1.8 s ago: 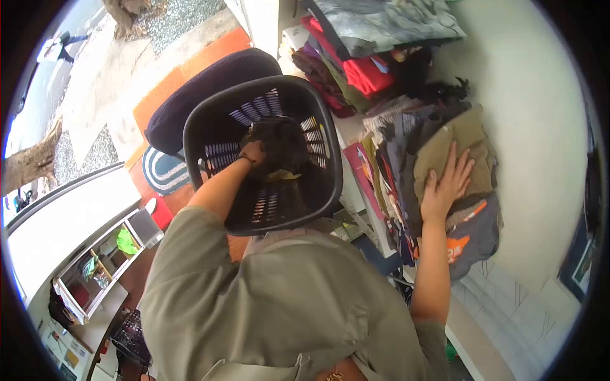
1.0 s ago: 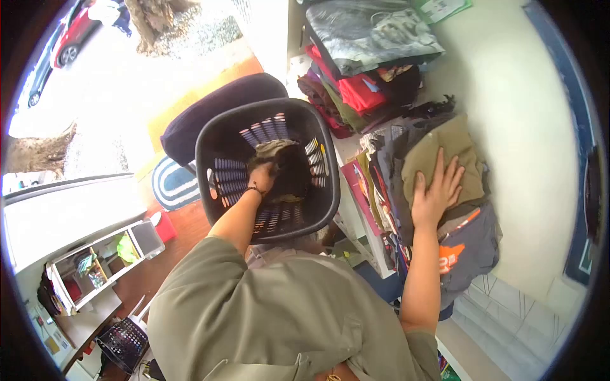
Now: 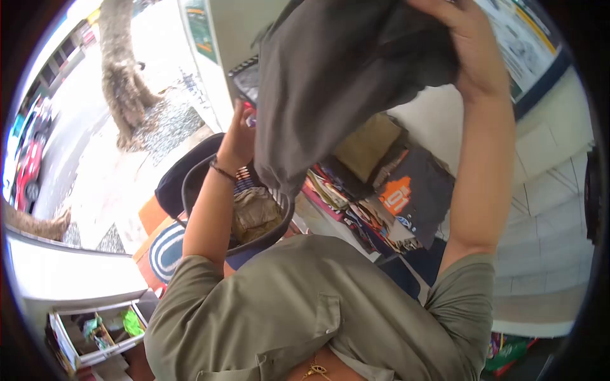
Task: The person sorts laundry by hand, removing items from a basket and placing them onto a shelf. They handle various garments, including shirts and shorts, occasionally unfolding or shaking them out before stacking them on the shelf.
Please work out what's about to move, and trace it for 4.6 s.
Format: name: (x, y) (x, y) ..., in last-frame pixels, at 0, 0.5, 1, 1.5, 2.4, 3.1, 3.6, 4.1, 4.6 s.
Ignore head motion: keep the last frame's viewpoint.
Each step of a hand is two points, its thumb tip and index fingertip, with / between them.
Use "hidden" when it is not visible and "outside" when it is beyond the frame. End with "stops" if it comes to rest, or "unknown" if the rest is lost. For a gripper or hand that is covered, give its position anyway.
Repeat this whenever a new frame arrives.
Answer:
dark gray trousers: (338, 71) (392, 162) (398, 162) (409, 143) (401, 160) (393, 167) (389, 177) (383, 166) (383, 166)
left hand: (239, 104)/(265, 109) (352, 123)/(351, 103) (357, 147)/(377, 127) (347, 138)/(351, 134) (387, 140)/(393, 117) (373, 145)/(372, 113) (369, 145)/(369, 113) (332, 207)/(332, 206) (356, 236)/(360, 239)
right hand: outside (438, 198)/(450, 198) (437, 199)/(447, 200) (453, 194)/(464, 190) (422, 171)/(444, 165) (414, 187)/(434, 182) (433, 211)/(422, 211) (426, 144)/(425, 151) (405, 145)/(401, 162)

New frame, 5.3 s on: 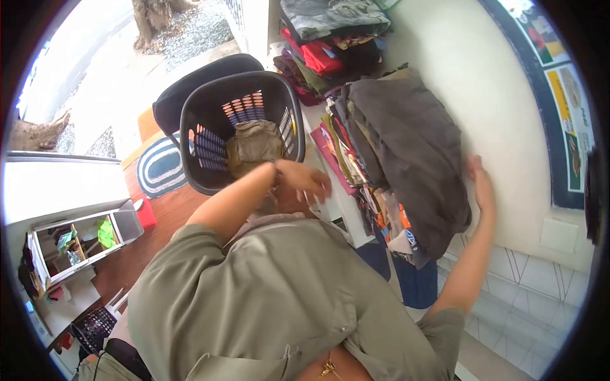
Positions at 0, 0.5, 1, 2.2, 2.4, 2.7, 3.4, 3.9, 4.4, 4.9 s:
folded beige garment: (257, 141) (259, 144) (258, 150) (436, 32) (475, 85) (414, 119) (413, 107) stops
olive yellow shorts: (242, 164) (242, 164) (242, 164) (242, 164) (242, 164) (242, 164) (258, 151) (262, 156) (249, 136) (178, 369)
left hand: (323, 196)/(327, 197) (250, 141)/(244, 140) (249, 159)/(241, 164) outside (440, 40)/(450, 43) (375, 94)/(376, 79) (246, 147)/(245, 144) (245, 141)/(244, 137) (270, 178)/(273, 165) (84, 239)/(75, 216)
right hand: (477, 158)/(469, 153) (436, 175)/(449, 162) (444, 184)/(457, 177) (490, 152)/(468, 122) (498, 150)/(486, 128) (422, 158)/(459, 161) (398, 119)/(421, 106) (406, 122)/(428, 110) (364, 134)/(398, 102) (366, 257)/(378, 212)

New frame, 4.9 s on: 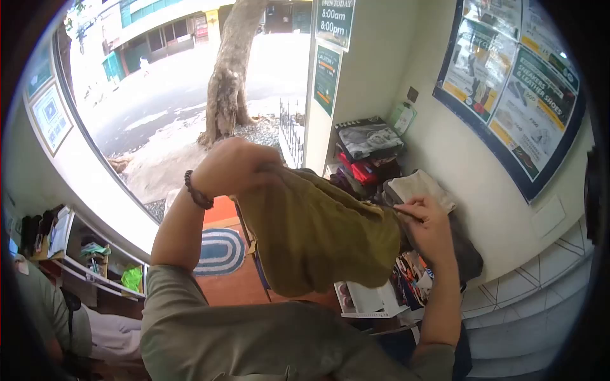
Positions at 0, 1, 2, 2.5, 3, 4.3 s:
olive yellow shorts: (319, 231) (264, 168) (230, 227) (240, 236) (254, 216) (451, 253)
left hand: (274, 177)/(274, 167) (238, 114)/(240, 103) (201, 197)/(209, 166) (224, 210)/(226, 177) (222, 192)/(230, 170) (412, 241)/(425, 240)
right hand: (401, 227)/(401, 201) (341, 149)/(354, 148) (84, 324)/(71, 279) (94, 340)/(74, 280) (136, 305)/(136, 235) (455, 288)/(458, 280)

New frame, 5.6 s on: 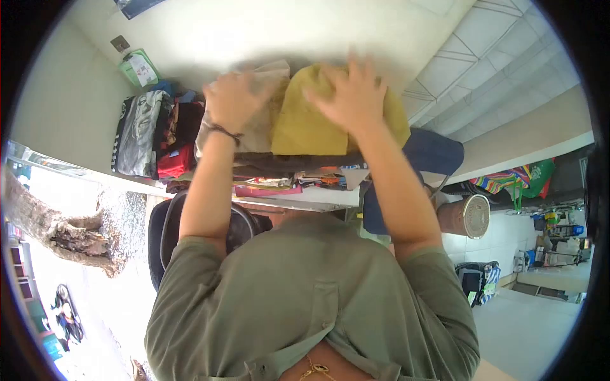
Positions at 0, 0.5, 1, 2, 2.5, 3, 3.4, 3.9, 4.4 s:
olive yellow shorts: (324, 119) (330, 121) (287, 137) stops
black and gray graphic T-shirt: (141, 131) (141, 131) (132, 127) (203, 113) (346, 107) (307, 124) (320, 116) (316, 130) (316, 130)
blue shorts bundled with red striped garment: (160, 89) (160, 89) (160, 89) (160, 89) (160, 89) (160, 89) (145, 122) (145, 125) (134, 119)
left hand: (277, 92)/(252, 74) (251, 105)/(238, 86) (146, 125)/(137, 119) (129, 78)/(154, 64) (285, 126)/(306, 112) (277, 153)/(294, 132) (156, 153)/(147, 128) (161, 154)/(150, 129) (120, 114)/(110, 104)
right hand: (317, 95)/(330, 62) (339, 117)/(343, 91) (335, 114)/(343, 88) (270, 23)/(269, 19) (399, 147)/(382, 128) (331, 94)/(338, 59) (321, 115)/(330, 84) (320, 115)/(330, 84) (223, 112)/(226, 90)

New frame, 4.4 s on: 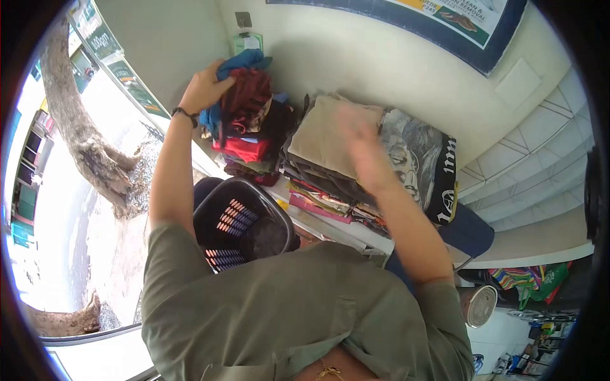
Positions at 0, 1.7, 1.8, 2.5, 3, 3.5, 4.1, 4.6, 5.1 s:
blue shorts bundled with red striped garment: (236, 90) (354, 43) (366, 96) (352, 141) (343, 139) (339, 130) stops
tan leaf-print and black clothes bundle: (262, 119) (262, 119) (262, 119) (262, 119) (262, 119) (237, 113) (239, 111) (240, 109) (255, 82)
left hand: (234, 79)/(226, 65) (329, 11)/outside (343, 82)/(383, 73) (362, 128)/(365, 87) (358, 132)/(356, 107) (251, 138)/(253, 111) (248, 126)/(249, 116) (249, 128)/(248, 110) (249, 78)/(244, 66)
right hand: (345, 124)/(340, 109) (374, 51)/(386, 31) (382, 87)/(386, 71) (396, 109)/(405, 84) (397, 155)/(417, 137) (398, 155)/(419, 137) (442, 264)/(387, 270) (456, 345)/(413, 359) (316, 141)/(324, 114)

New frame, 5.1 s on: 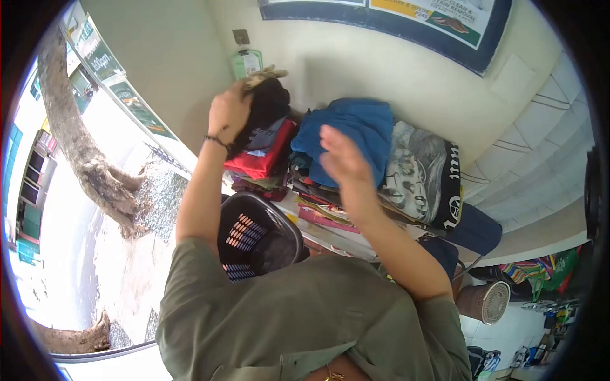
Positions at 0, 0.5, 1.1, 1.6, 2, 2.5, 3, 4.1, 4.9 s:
tan leaf-print and black clothes bundle: (259, 100) (392, 139) (433, 172) (430, 168) stops
light blue Nike T-shirt: (264, 140) (264, 140) (264, 140) (257, 125) (247, 109) (332, 116) (344, 142) (336, 151) (336, 151)
folded red T-shirts: (257, 162) (257, 162) (257, 162) (257, 162) (257, 162) (257, 162) (256, 142) (239, 124) (425, 116)
left hand: (253, 96)/(247, 84) (353, 106)/(334, 61) (383, 145)/(385, 107) (248, 146)/(256, 131) (235, 103)/(239, 91) (261, 133)/(253, 106) (268, 177)/(274, 149) (228, 112)/(229, 109) (310, 28)/(315, 11)
right hand: (325, 156)/(330, 129) (430, 86)/(404, 85) (459, 153)/(475, 135) (409, 153)/(419, 136) (366, 126)/(342, 130) (369, 99)/(353, 102) (383, 134)/(397, 118) (343, 151)/(359, 107) (475, 86)/(457, 79)

